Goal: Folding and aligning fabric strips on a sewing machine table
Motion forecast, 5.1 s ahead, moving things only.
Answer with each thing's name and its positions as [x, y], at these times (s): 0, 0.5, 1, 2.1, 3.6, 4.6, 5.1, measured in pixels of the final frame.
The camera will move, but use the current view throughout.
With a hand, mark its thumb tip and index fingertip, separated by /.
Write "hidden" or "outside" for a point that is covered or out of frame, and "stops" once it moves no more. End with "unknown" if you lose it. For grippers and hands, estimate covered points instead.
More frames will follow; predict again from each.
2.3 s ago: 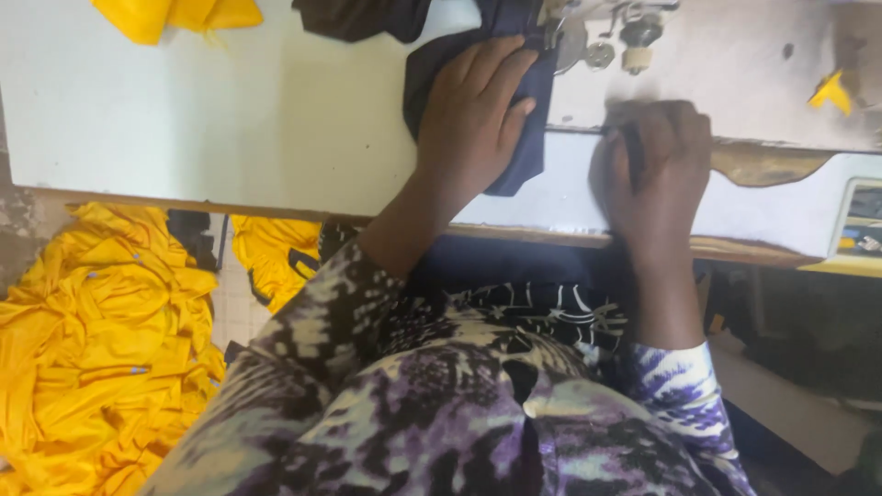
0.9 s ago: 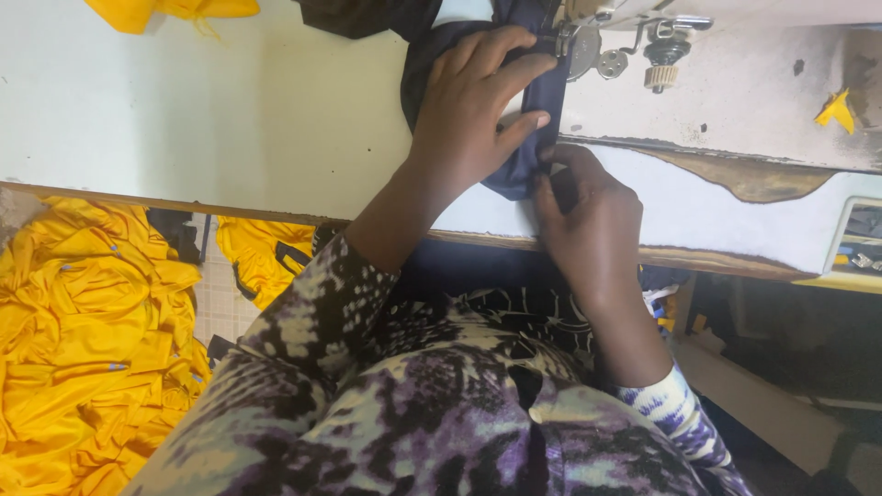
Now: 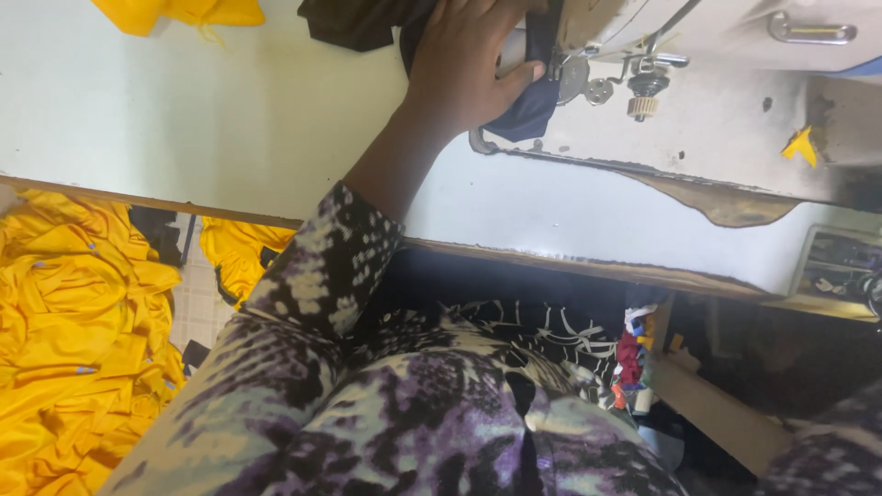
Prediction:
navy fabric strip: [532, 94] [532, 70] [456, 138] stops
navy fabric strip: hidden hidden [477, 285] [508, 304] [476, 294] [540, 249] [470, 209]
left hand: [540, 69]/[539, 13] [542, 48]/outside unknown

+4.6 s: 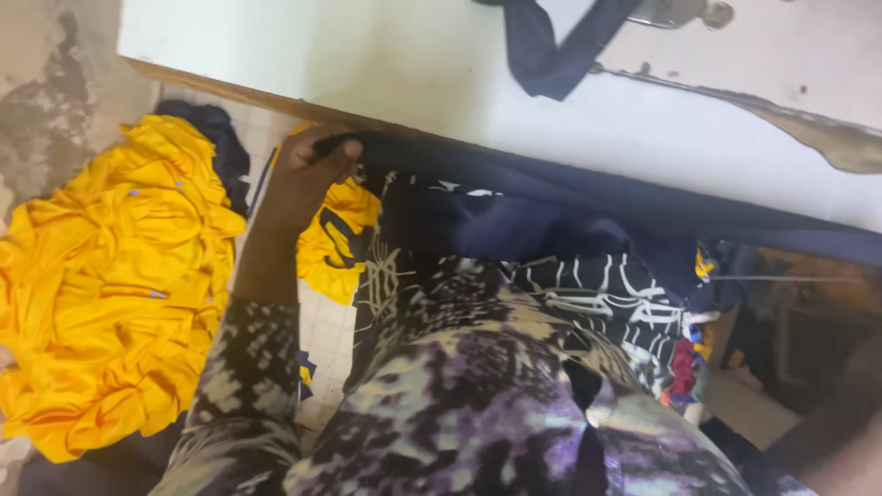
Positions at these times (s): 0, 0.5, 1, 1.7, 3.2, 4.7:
navy fabric strip: [620, 190] [562, 125] [648, 108] [661, 105] [636, 109] [578, 61]
left hand: [356, 145]/[356, 143] [313, 12]/[318, 28] [728, 62]/[727, 44] [671, 17]/[673, 5] [634, 34]/outside [618, 35]/[661, 15]
right hand: [809, 236]/[824, 212] [853, 197]/[868, 195] [729, 48]/[765, 36] [674, 92]/[683, 87] [688, 9]/[671, 18] [682, 41]/[676, 12]

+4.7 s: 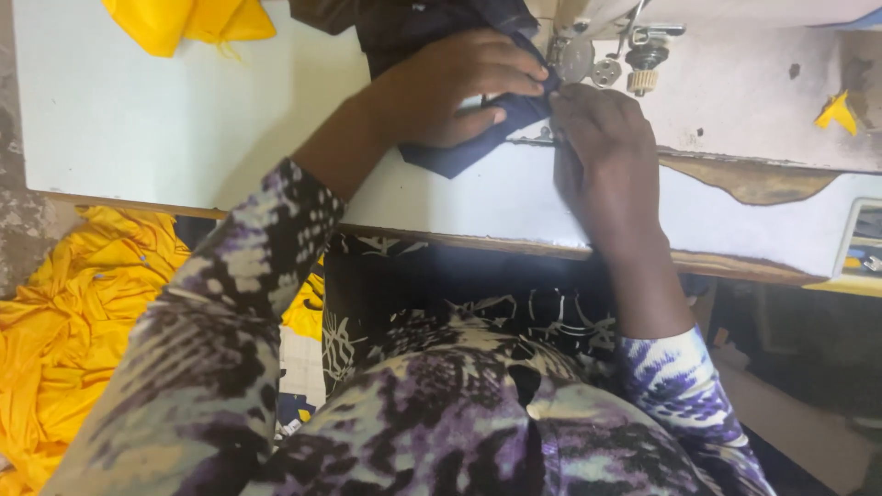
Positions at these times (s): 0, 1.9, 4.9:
navy fabric strip: [482, 127] [538, 31] hidden
left hand: [506, 112]/[541, 92] [537, 37]/[530, 9] unknown
right hand: [563, 118]/[551, 93] [635, 156]/[632, 127] unknown

